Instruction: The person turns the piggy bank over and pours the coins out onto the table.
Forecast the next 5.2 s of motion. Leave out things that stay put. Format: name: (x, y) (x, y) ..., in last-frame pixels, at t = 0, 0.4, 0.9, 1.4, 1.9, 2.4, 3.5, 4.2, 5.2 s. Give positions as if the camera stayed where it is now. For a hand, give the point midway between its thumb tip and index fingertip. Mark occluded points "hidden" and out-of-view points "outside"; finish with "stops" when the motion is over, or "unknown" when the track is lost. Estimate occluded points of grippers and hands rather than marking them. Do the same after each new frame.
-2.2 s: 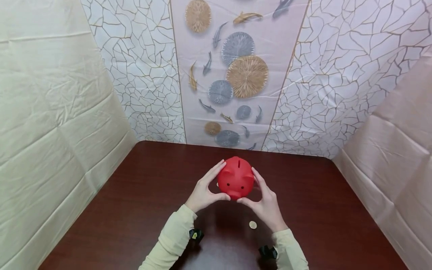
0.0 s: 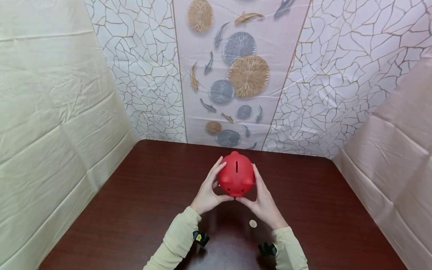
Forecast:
red piggy bank: (236, 175) (236, 174) (237, 177) (234, 180) (232, 188) (233, 194) (234, 177) (236, 176) (233, 189)
right hand: (248, 181) (247, 182) (250, 182) (248, 187) (245, 187) (247, 191) (247, 182) (250, 180) (246, 189)

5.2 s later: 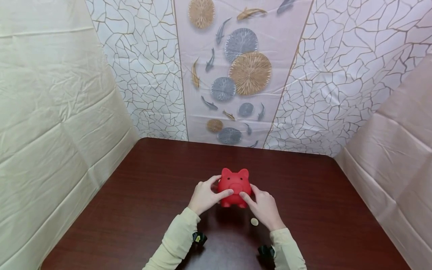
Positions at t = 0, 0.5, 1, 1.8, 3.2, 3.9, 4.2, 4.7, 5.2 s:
red piggy bank: (234, 187) (232, 195) (237, 190) (238, 173) (233, 190) (236, 186) (236, 180) (238, 175) (239, 177)
right hand: (247, 187) (247, 192) (249, 188) (251, 178) (247, 190) (248, 186) (248, 184) (250, 181) (253, 180)

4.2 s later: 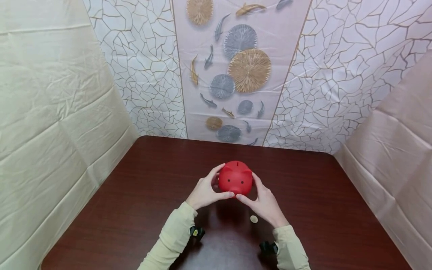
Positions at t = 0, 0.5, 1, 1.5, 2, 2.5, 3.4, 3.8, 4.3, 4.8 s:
red piggy bank: (236, 178) (237, 173) (238, 175) (236, 173) (234, 182) (232, 189) (235, 173) (236, 172) (238, 174) (236, 184)

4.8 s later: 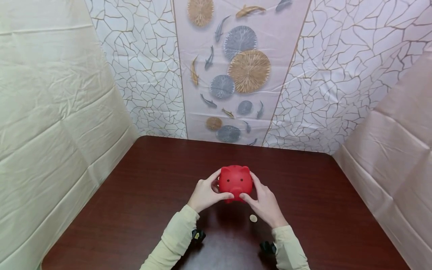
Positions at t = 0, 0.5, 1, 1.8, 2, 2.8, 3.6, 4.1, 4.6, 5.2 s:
red piggy bank: (236, 183) (230, 189) (233, 188) (235, 172) (237, 174) (232, 188) (235, 176) (235, 177) (235, 178) (235, 182)

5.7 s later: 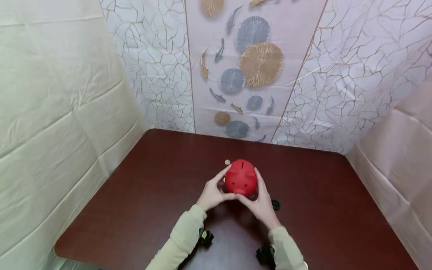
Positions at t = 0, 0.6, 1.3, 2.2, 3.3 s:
red piggy bank: (241, 178) (246, 171) (241, 173) (248, 169) (265, 162)
left hand: (240, 178) (241, 177) (240, 174) (243, 177) (264, 167)
right hand: (251, 179) (255, 180) (253, 175) (259, 178) (276, 170)

